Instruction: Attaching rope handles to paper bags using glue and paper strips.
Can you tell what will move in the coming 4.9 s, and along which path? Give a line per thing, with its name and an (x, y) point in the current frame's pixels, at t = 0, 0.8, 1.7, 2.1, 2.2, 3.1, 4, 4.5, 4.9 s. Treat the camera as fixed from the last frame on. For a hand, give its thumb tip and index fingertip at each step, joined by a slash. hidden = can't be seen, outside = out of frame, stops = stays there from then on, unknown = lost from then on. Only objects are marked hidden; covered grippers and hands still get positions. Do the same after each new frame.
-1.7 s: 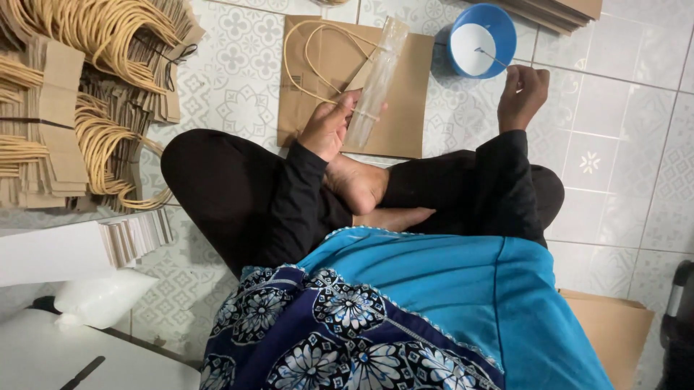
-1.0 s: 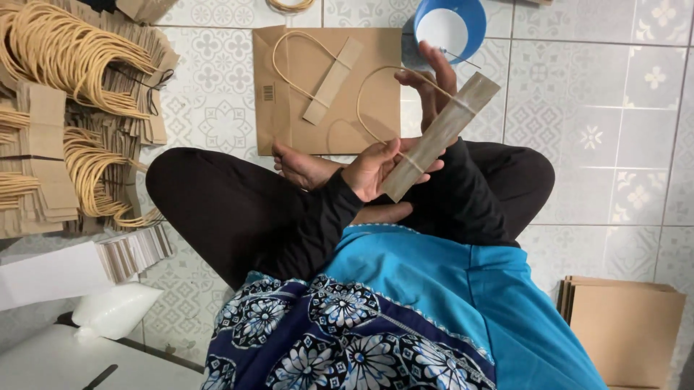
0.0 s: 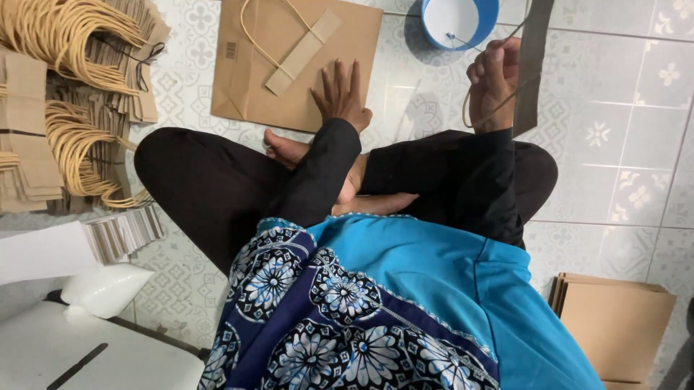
rope handle with paper strip: (528, 65) (477, 59) (366, 94) (362, 95) (361, 94) (371, 94) (363, 94) (359, 96) (357, 95)
brown paper bag: (297, 63) (291, 65) (288, 72) (289, 73) (290, 71) (290, 68) (289, 66) (289, 69) (284, 74)
left hand: (364, 112)/(355, 62) (355, 99)/(340, 55) (339, 106)/(337, 104) (338, 106)/(337, 106) (339, 106)/(338, 105) (354, 84)/(352, 80) (347, 88)/(345, 84) stops
right hand: (495, 51)/(502, 47) (458, 61)/(458, 59) (404, 79)/(403, 76) (397, 72)/(396, 69) (392, 73)/(391, 71) (392, 70)/(390, 70) (386, 77)/(384, 71) stops

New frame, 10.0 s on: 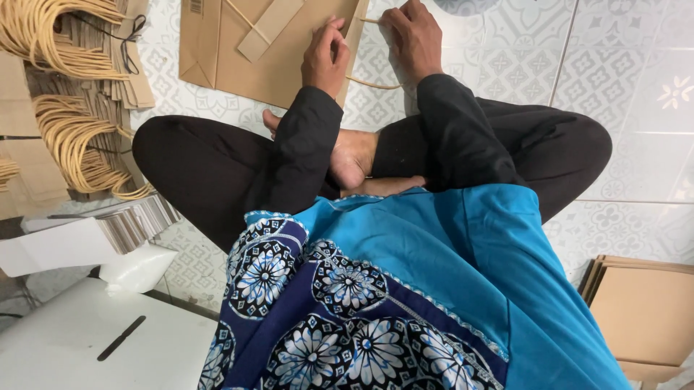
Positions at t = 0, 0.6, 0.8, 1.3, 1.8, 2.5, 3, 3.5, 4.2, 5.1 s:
rope handle with paper strip: (359, 51) (358, 49) (358, 50) (361, 52) (365, 54) (369, 51) (375, 52) (378, 53) (383, 59) (387, 55)
left hand: (342, 47)/(340, 45) (341, 47)/(338, 45) (340, 47)/(338, 46) (343, 48)/(341, 46) (349, 51)/(350, 26) (352, 51)/(354, 26) (356, 41)/(363, 10) (370, 46)/(366, 6) (396, 12)/outside (387, 32)/outside

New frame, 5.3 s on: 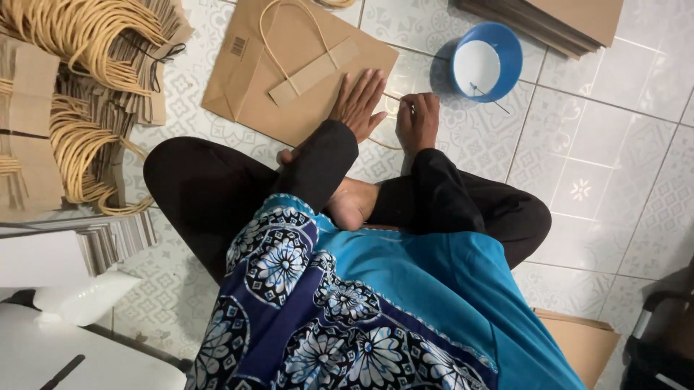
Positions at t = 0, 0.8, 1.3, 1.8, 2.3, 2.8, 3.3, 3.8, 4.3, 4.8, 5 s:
rope handle with paper strip: (388, 124) (391, 117) (391, 117) (392, 114) (433, 83) (407, 110) stops
rope handle with paper strip: (313, 70) (313, 70) (313, 70) (302, 60) (157, 114) (337, 86) (382, 113) (383, 127) stops
brown paper bag: (300, 71) (300, 71) (291, 63) (287, 64) (272, 40) (297, 63) (292, 70) stops
left hand: (385, 111)/(382, 76) (380, 105)/(379, 69) (381, 107)/(381, 74) (306, 75)/(295, 45) (202, 115)/(147, 103) (318, 113)/(311, 81) (367, 132)/(356, 104) (355, 135)/(369, 124) (355, 145)/(362, 126) stops
right hand: (404, 102)/(403, 99) (380, 54)/(388, 37) (381, 53)/(390, 39) (380, 33)/(390, 22) (363, 80)/(361, 74) (348, 161)/(341, 144) (401, 111)/(403, 104) (430, 104)/(435, 92) (505, 94)/(503, 93) (493, 97)/(490, 97) (492, 97)/(490, 100)

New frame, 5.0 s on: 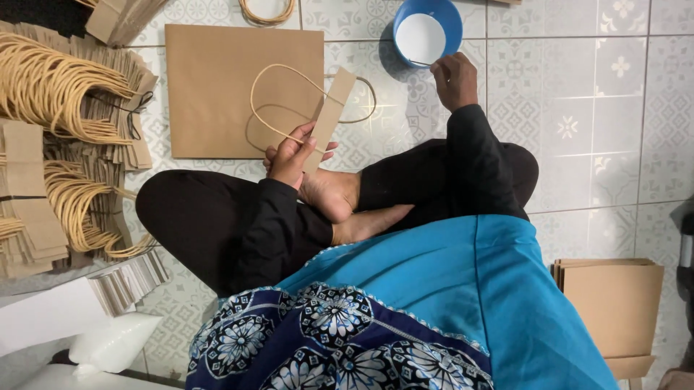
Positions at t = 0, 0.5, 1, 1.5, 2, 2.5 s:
thin glue applicator stick: (425, 65) (423, 62) (429, 56) (426, 69) (431, 46) (351, 94)
right hand: (436, 67)/(436, 71) (439, 65)/(433, 81) (443, 63)/(444, 62) (439, 71)/(440, 71) (449, 59)/(450, 61) (373, 99)/(369, 98)

